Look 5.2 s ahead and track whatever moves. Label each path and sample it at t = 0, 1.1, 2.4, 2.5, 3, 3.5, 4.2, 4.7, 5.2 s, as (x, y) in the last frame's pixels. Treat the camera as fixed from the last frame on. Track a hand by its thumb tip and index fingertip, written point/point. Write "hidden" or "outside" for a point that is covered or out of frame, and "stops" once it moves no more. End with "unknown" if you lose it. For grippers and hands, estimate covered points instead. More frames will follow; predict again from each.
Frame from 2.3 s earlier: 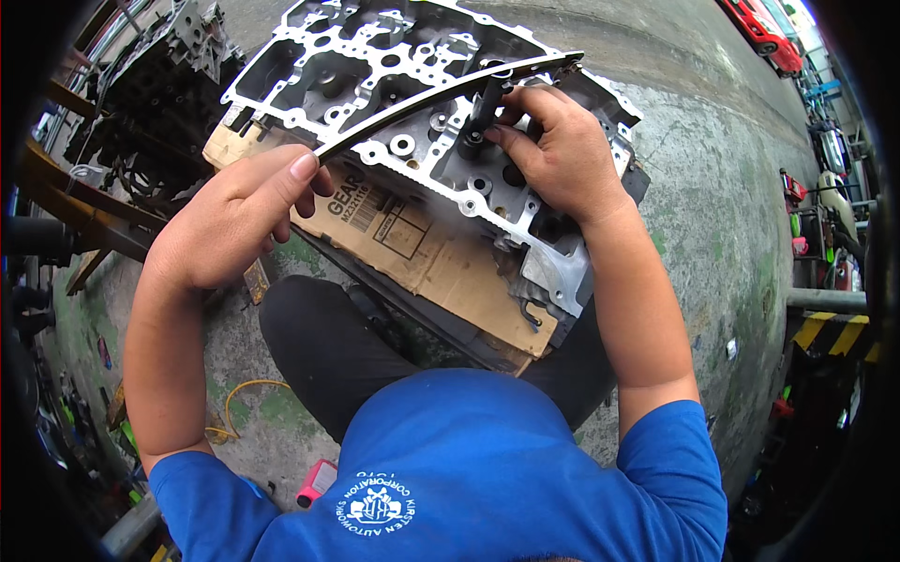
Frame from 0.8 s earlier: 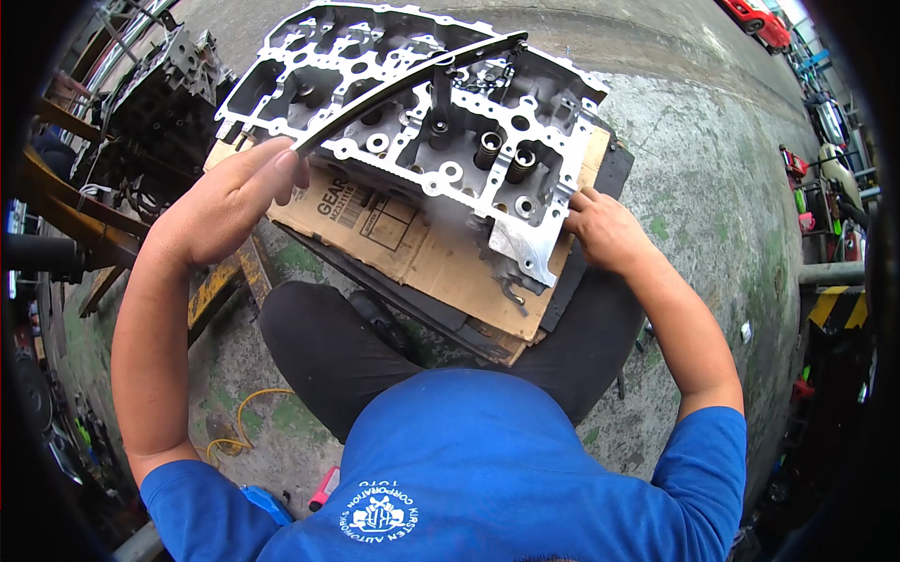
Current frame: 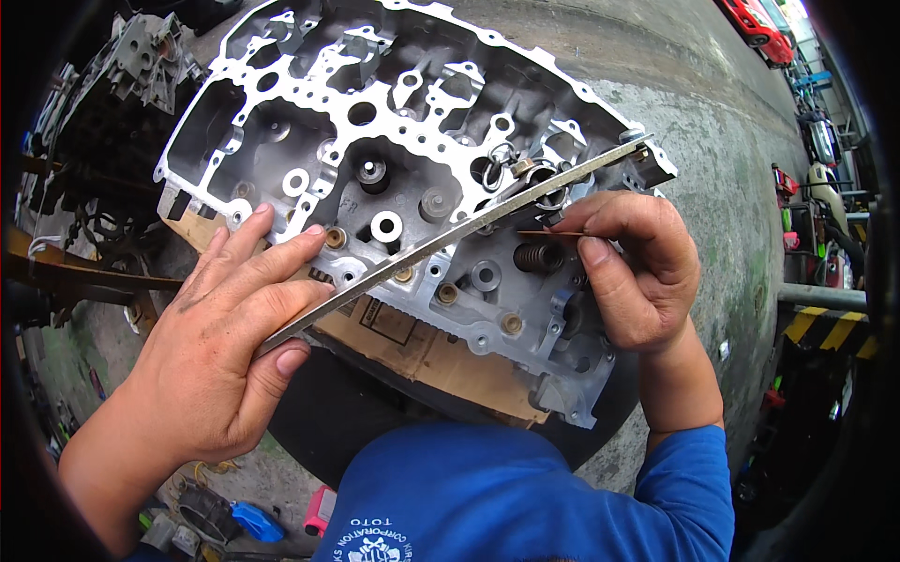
long metal valve spring compressor lever: (457, 235) (467, 238) (446, 227) (446, 228) (436, 198) (441, 190) (435, 204) (424, 216) (421, 215)
thin wooden stick: (550, 233) (535, 238) (509, 241) (510, 242) (638, 360) (518, 276) (501, 237) (503, 235) (509, 222)
left hand: (291, 345)/(311, 297) (303, 328)/(300, 322) (301, 309)/(324, 256) (301, 309)/(324, 256) (311, 285)/(323, 230) (321, 275)/(320, 228) (324, 279)/(327, 236) (324, 282)/(321, 248) (328, 281)/(318, 258)
right hand: (586, 242)/(588, 234) (570, 251)/(570, 238) (533, 265)/(530, 256) (533, 264)/(531, 254) (673, 383)/(699, 383) (550, 296)/(554, 298) (528, 256)/(527, 249) (527, 252)/(532, 256) (536, 239)/(529, 228)

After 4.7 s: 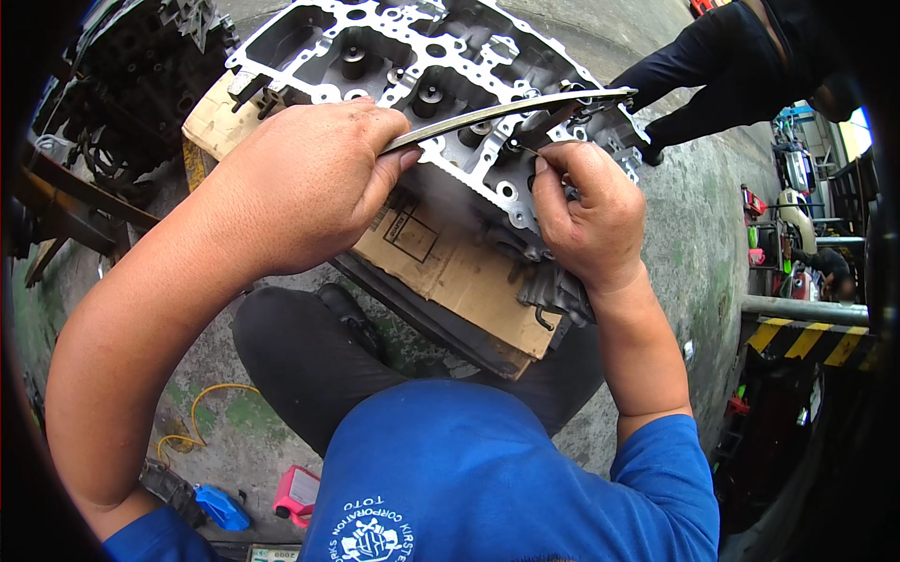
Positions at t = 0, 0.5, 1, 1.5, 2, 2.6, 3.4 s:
right hand: (546, 166)/(552, 165) (551, 161)/(547, 150) (548, 161)/(545, 148) (550, 165)/(552, 159) (551, 163)/(547, 153) (553, 161)/(548, 149) (567, 161)/(565, 154)

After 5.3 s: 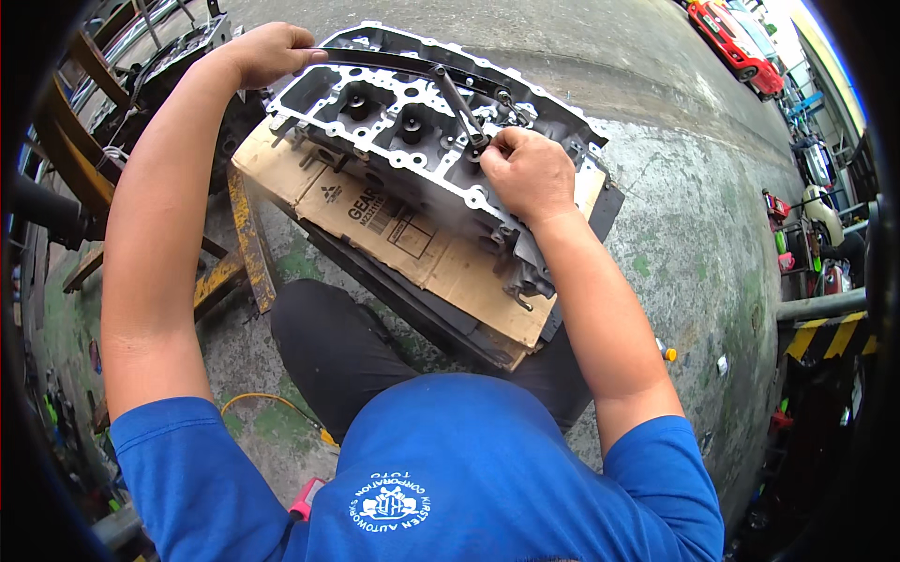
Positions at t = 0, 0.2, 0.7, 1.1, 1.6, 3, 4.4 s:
long metal valve spring compressor lever: (408, 63) (409, 65) (450, 35) (422, 43) (411, 35) (412, 45) (429, 38)
left hand: (326, 55)/(304, 62) (319, 58)/(300, 69) outside outside outside outside outside

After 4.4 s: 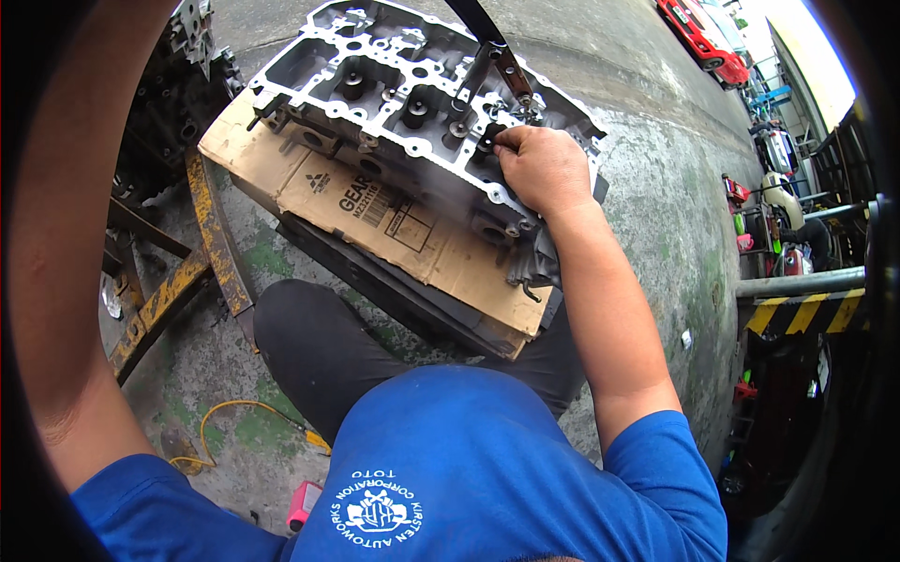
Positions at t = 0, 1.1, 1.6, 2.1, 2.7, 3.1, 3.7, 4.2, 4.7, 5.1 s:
long metal valve spring compressor lever: (474, 18) (468, 102) (472, 120) (468, 124) (467, 116) (466, 116) (468, 131) (470, 135) (473, 140) (478, 146)
left hand: outside (380, 135)/(364, 142) (377, 173)/(374, 177) (372, 189)/(367, 188) (364, 170)/(361, 159) (359, 156)/(364, 147) (362, 171)/(371, 149) (383, 171)/(370, 155) (374, 171)/(374, 164) (375, 178)/(379, 169)
right hand: (500, 150)/(499, 144) (499, 141)/(501, 123) (502, 140)/(506, 125) (497, 143)/(500, 128) (543, 150)/(538, 130) (578, 142)/(571, 135) (519, 155)/(522, 140) (540, 149)/(525, 132) (551, 146)/(539, 136) (555, 155)/(552, 140)

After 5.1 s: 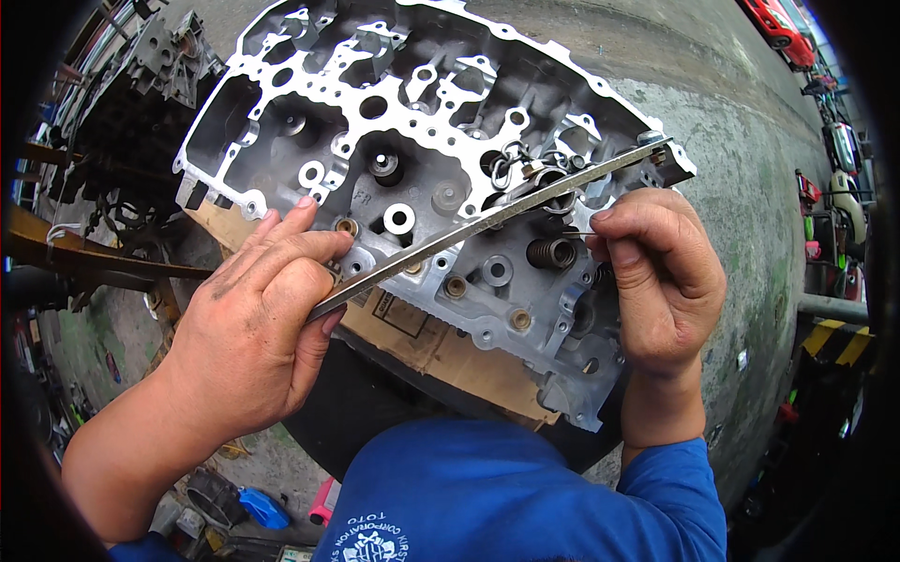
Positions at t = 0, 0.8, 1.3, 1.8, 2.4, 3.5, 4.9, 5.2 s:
long metal valve spring compressor lever: (478, 225) (473, 219) (474, 224) (474, 228) (469, 161) (341, 106) (219, 230) (230, 229)
thin wooden stick: (575, 233) (525, 237) (520, 231) (530, 237) hidden hidden hidden hidden
left hand: (314, 302)/(314, 294) (318, 294)/(323, 281) (324, 296)/(332, 274) (328, 300)/(335, 276) (316, 255)/(316, 231) (140, 185)/(120, 195) (150, 312)/(146, 237) (145, 306)/(140, 242)
right hand: (605, 243)/(601, 226) (556, 265)/(545, 246) (550, 259)/(534, 237) (577, 252)/(560, 245) (533, 228)/(536, 191) (508, 218)/(492, 201) (533, 214)/(540, 199) (505, 199)/(524, 191)

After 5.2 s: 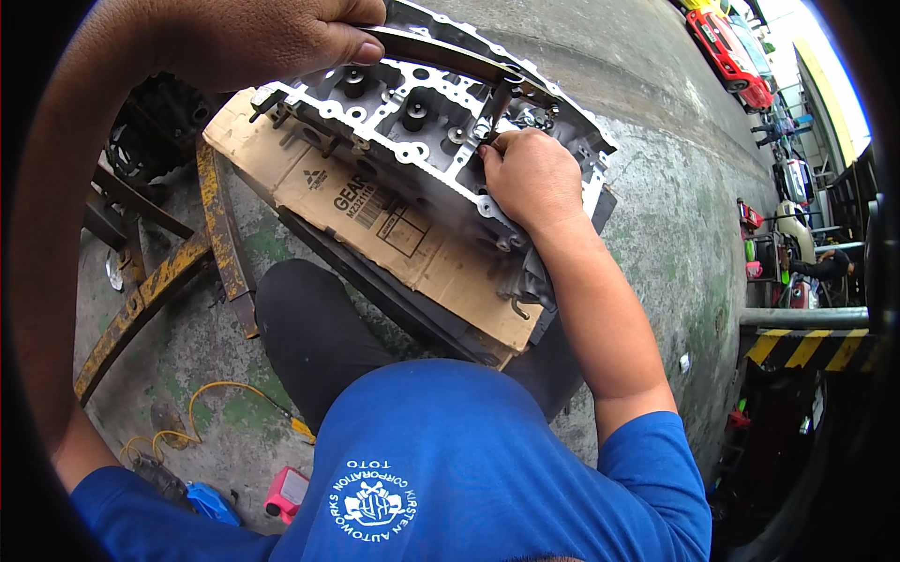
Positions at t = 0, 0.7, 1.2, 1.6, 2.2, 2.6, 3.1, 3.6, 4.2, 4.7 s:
left hand: (380, 60)/(319, 62) (399, 61)/(331, 73) (387, 59)/(323, 69) (391, 67)/(326, 71) (386, 66)/(322, 74) (385, 68)/(318, 75) (377, 65)/(320, 69) (379, 64)/(317, 68) (372, 56)/(310, 66) (366, 60)/(314, 60)
right hand: (487, 154)/(498, 154) (500, 163)/(499, 152) (497, 159)/(500, 153) (498, 155)/(505, 154) (498, 165)/(503, 159) (495, 161)/(501, 157) (499, 155)/(505, 155) (499, 159)/(505, 155) (500, 158)/(497, 148) (551, 136)/(531, 144)

